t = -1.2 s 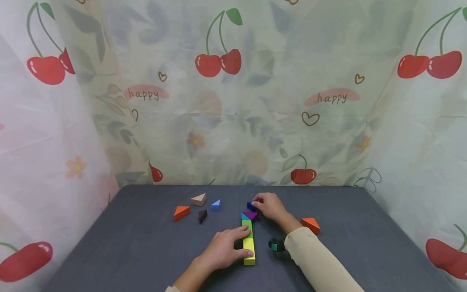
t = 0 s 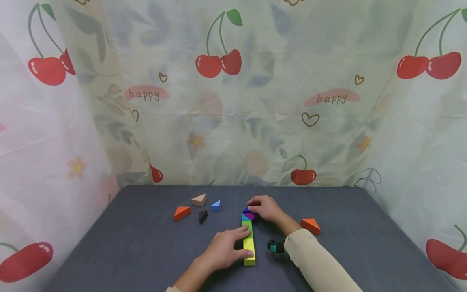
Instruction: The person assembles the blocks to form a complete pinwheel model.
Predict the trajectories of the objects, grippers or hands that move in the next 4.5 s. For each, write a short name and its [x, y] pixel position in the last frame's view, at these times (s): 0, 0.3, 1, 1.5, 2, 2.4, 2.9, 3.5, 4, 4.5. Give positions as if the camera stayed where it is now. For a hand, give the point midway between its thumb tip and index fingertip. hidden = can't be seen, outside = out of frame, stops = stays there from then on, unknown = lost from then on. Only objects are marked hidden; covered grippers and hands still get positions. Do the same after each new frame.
right hand: [247, 204] [247, 205] [247, 205] [249, 203] [259, 197] [274, 202] [290, 210] [301, 221] [305, 222] [306, 221]

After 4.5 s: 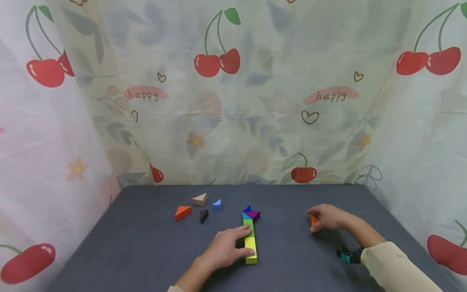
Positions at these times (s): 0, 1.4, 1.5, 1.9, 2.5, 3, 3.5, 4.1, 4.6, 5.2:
orange triangle block: [314, 221] [292, 207] [289, 203] [277, 189] [263, 186] [257, 196] [254, 201] [251, 201] [247, 203] [246, 204]
right hand: [306, 219] [288, 206] [286, 202] [275, 189] [261, 186] [255, 194] [255, 193] [252, 195] [247, 197] [246, 199]

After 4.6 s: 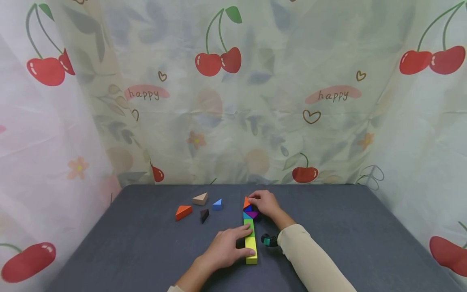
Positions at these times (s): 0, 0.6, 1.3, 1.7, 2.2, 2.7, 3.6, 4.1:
right hand: [248, 197] [247, 199] [247, 200] [247, 201] [252, 196] [259, 196] [259, 222] [251, 231]

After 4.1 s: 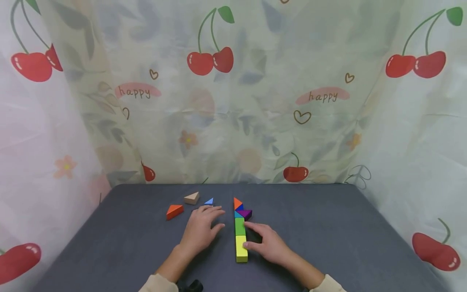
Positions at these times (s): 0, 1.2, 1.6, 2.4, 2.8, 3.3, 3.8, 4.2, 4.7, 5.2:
light blue triangle block: [209, 202] [211, 204] [210, 204] [212, 205] [215, 207] [220, 207] [223, 208] stops
left hand: [226, 217] [217, 202] [215, 201] [217, 203] [220, 205] [224, 205] stops

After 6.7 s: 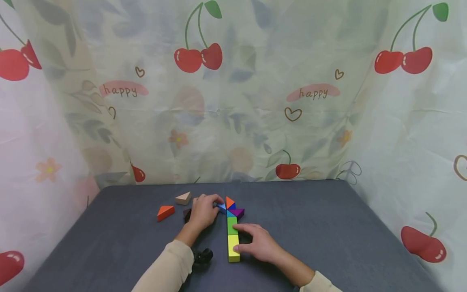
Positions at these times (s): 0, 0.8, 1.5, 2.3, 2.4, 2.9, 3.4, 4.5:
left hand: [222, 203] [224, 203] [223, 203] [222, 202] [222, 202] [219, 199] [202, 195] [190, 196]

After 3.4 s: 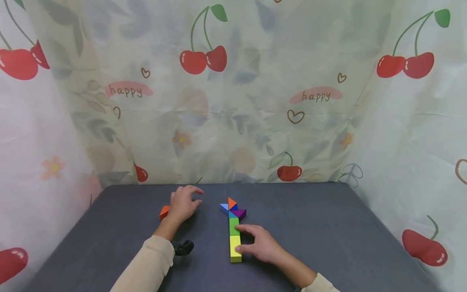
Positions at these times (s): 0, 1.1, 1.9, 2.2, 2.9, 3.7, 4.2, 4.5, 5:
tan wooden triangle block: hidden [186, 199] [196, 196] [202, 202] [213, 214] [216, 215] stops
left hand: [204, 195] [192, 196] [202, 194] [208, 201] [217, 213] stops

